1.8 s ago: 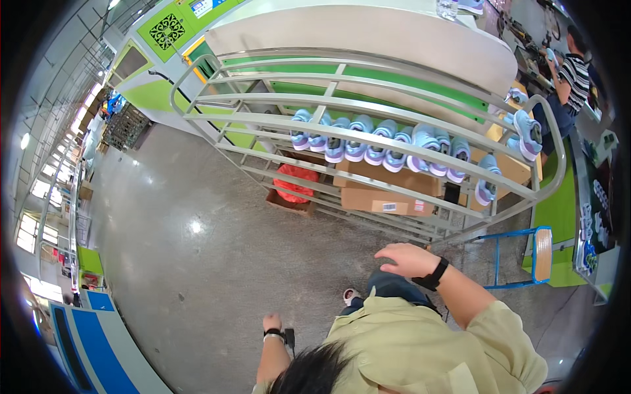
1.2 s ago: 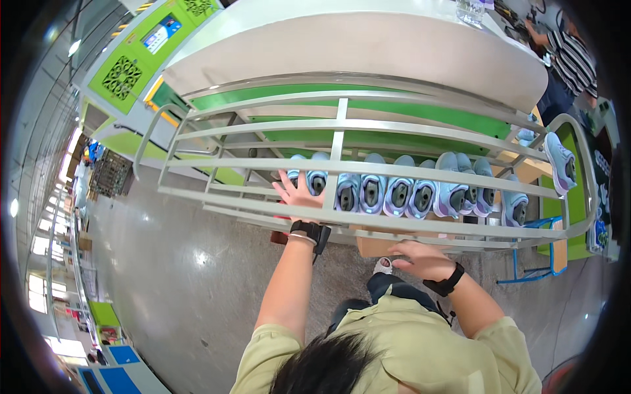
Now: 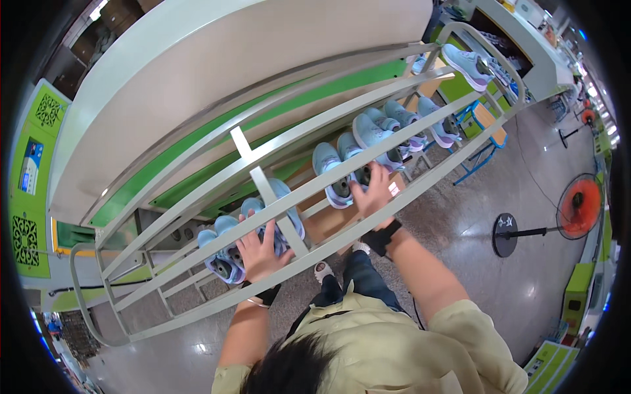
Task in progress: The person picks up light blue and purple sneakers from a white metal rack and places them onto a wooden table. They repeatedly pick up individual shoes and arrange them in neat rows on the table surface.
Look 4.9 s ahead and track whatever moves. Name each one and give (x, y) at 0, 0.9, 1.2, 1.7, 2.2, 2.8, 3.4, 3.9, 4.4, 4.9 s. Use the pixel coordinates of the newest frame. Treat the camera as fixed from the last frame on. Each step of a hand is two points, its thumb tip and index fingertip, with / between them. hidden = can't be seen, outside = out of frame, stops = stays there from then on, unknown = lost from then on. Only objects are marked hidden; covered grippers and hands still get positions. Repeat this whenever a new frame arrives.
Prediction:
light blue and purple sneaker: (332, 175) (307, 197) (307, 197) (307, 197) (307, 197) (307, 197) (307, 197) (307, 197) (307, 197) hidden
light blue and purple sneaker: (355, 161) (330, 180) (330, 180) (330, 180) (330, 180) (330, 180) (330, 180) (330, 180) (330, 180) hidden
light blue and purple sneaker: (377, 142) (366, 151) (353, 162) (353, 162) (353, 162) (353, 162) (353, 162) (353, 162) (353, 162) hidden
light blue and purple sneaker: (389, 134) (382, 132) (371, 146) (372, 148) (372, 148) (372, 148) (372, 148) (372, 148) (372, 148) hidden
light blue and purple sneaker: (439, 122) (439, 122) (439, 122) (439, 122) (429, 110) (433, 113) (438, 117) stops
left hand: (291, 250)/(268, 216) (293, 244)/(263, 209) (289, 245)/(259, 212) (284, 248)/(255, 215) (286, 247)/(256, 213) (290, 245)/(258, 212) (293, 235)/(264, 210) (336, 278)/(334, 260) (441, 247)/(443, 233) (484, 74)/(467, 47)
right hand: (355, 183)/(369, 159) (383, 150)/(394, 136) (386, 160)/(392, 147) (414, 133)/(421, 114) (427, 125)/(440, 110) (430, 124)/(450, 114) (425, 228)/(432, 215) (436, 323)/(435, 322) (471, 298)/(471, 296) (473, 296)/(470, 299)

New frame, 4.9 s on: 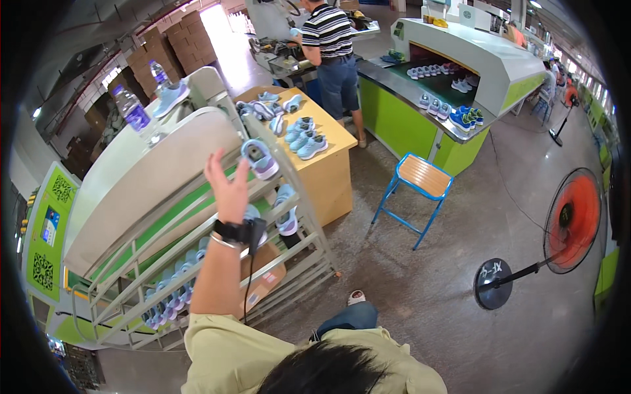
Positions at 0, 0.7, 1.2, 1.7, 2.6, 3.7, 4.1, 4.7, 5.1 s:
light blue and purple sneaker: (259, 158) (223, 110) (395, 129) (419, 140) (321, 104) (313, 113) (303, 115) (308, 112) (315, 109)
light blue and purple sneaker: hidden hidden hidden (290, 102) (304, 110) (311, 111) (305, 116) (312, 118) (322, 110)
light blue and purple sneaker: hidden hidden hidden hidden (297, 108) (282, 110) (291, 154) (287, 159) (287, 159)
left hand: (252, 165)/(228, 150) (232, 133)/(192, 129) (411, 146)/(400, 121) (355, 147)/(343, 141) (311, 124)/(296, 124) (290, 110)/(277, 120) (294, 156)/(291, 164) (293, 176)/(294, 188) (333, 176)/(328, 189)
right hand: (421, 373)/(418, 377) (439, 262)/(441, 263) (403, 135)/(398, 127) (417, 139)/(421, 132) (325, 104)/(322, 101) (320, 117)/(312, 112) (313, 124)/(301, 119) (323, 121)/(312, 118) (321, 104)/(316, 107)

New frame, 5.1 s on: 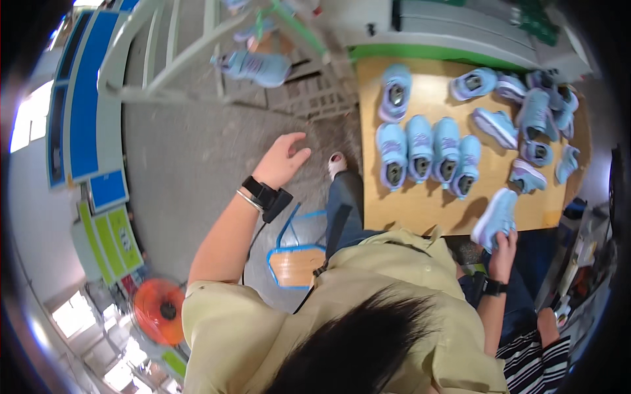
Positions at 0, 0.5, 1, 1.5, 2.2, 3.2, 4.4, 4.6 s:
light blue and purple sneaker: (500, 217) (514, 175) (503, 167) (504, 166) (450, 75) (446, 88) stops
light blue and purple sneaker: (486, 227) (497, 195) (486, 189) (487, 188) (419, 90) (419, 96) stops
left hand: (308, 152)/(303, 137) (315, 247)/(317, 246) (330, 265)/(336, 263) (290, 234)/(296, 233) (325, 277)/(330, 273) (394, 281)/(411, 274) (347, 240)/(345, 244) (350, 227)/(353, 230)
right hand: (498, 234)/(504, 222) (524, 209)/(524, 177) (518, 195)/(515, 166) (519, 197)/(516, 169) (424, 105)/(439, 94) (451, 302)/(443, 295) (506, 237)/(503, 232) (484, 242)/(481, 237)

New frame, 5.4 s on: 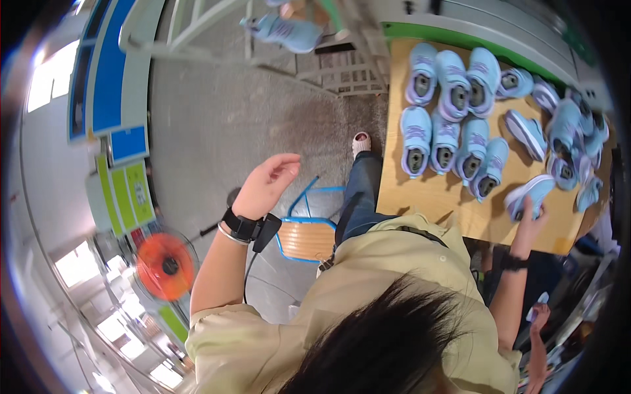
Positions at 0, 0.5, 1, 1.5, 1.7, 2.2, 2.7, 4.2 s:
light blue and purple sneaker: (529, 196) (495, 209) (520, 195) outside hidden hidden hidden hidden
light blue and purple sneaker: (489, 168) (489, 168) (489, 168) (498, 168) (561, 133) hidden hidden hidden
light blue and purple sneaker: hidden hidden (576, 205) (576, 205) (576, 205) (576, 205) (564, 198) (492, 164)
left hand: (293, 172)/(295, 160) (309, 205)/(311, 193) (460, 185)/(477, 138) outside unknown
right hand: (527, 198)/(536, 200) (482, 225)/(505, 206) (514, 207)/(521, 191) (486, 185)/(508, 168) (562, 156)/(584, 141) unknown

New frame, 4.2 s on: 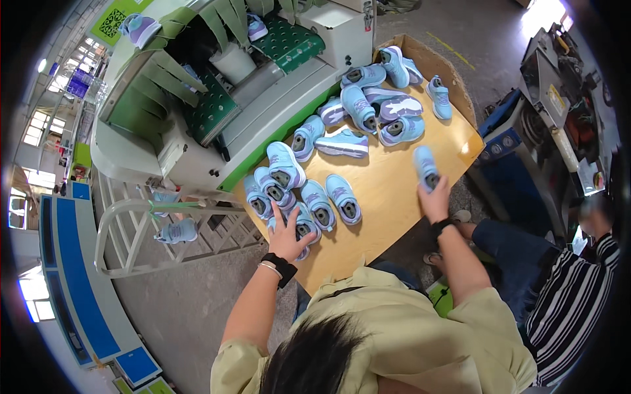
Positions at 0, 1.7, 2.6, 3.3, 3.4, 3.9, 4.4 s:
light blue and purple sneaker: (426, 167) (364, 191) stops
light blue and purple sneaker: (399, 107) (434, 151) (409, 184) stops
light blue and purple sneaker: hidden hidden (385, 147) (380, 154) (380, 154) (387, 148) (349, 83)
light blue and purple sneaker: (359, 108) (359, 108) (359, 108) (354, 105) (357, 107) (255, 124) (189, 84)
left hand: (313, 236)/(296, 209) (313, 242)/(297, 215) (313, 238)/(296, 212) (315, 240)/(298, 213) (312, 237)/(293, 208) (263, 144)/(235, 129) (221, 120)/(194, 119)
right hand: (421, 185)/(436, 178) (427, 172)/(436, 151) (398, 164)/(408, 144) (360, 124)/(371, 105) (361, 124)/(370, 108) (370, 149)/(393, 131) (351, 99)/(364, 69)

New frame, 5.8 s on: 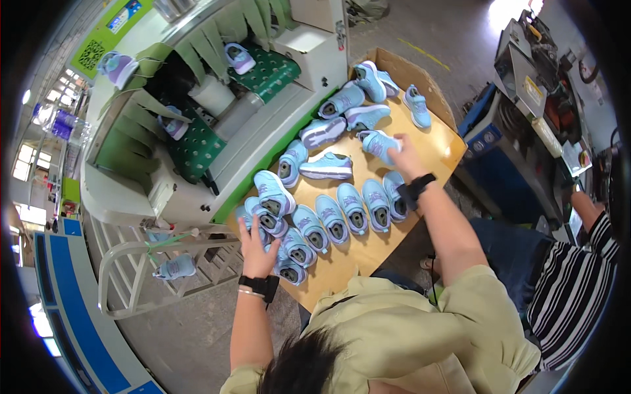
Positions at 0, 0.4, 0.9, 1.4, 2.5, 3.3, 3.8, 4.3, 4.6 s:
light blue and purple sneaker: (377, 205) (377, 205) (377, 205) (377, 205) (377, 205) (377, 205) (377, 199) (368, 154) (252, 55)
light blue and purple sneaker: (395, 195) (395, 195) (400, 172) (232, 61) (230, 61) (230, 61) hidden hidden hidden
light blue and purple sneaker: (380, 146) (354, 188) (170, 136) (174, 116) (174, 116) (174, 116) hidden hidden hidden
light blue and purple sneaker: (417, 105) (417, 105) (417, 105) (417, 105) (401, 218) (404, 240) (242, 177) (189, 147) (189, 133)
left hand: (281, 243)/(255, 213) (342, 223)/(328, 178) (195, 141)/(170, 146) (249, 210)/(227, 190) (320, 265)/(318, 248) (349, 269)/(339, 237) (224, 184)/(242, 166) (183, 147)/(176, 141) (192, 163)/(184, 152)
right hand: (386, 152)/(397, 135) (384, 169)/(374, 163) (409, 182)/(417, 162) (255, 87)/(245, 64) (423, 217)/(425, 207) (413, 216)/(406, 208) (363, 221)/(373, 195) (382, 168)/(390, 141) (264, 72)/(267, 44)

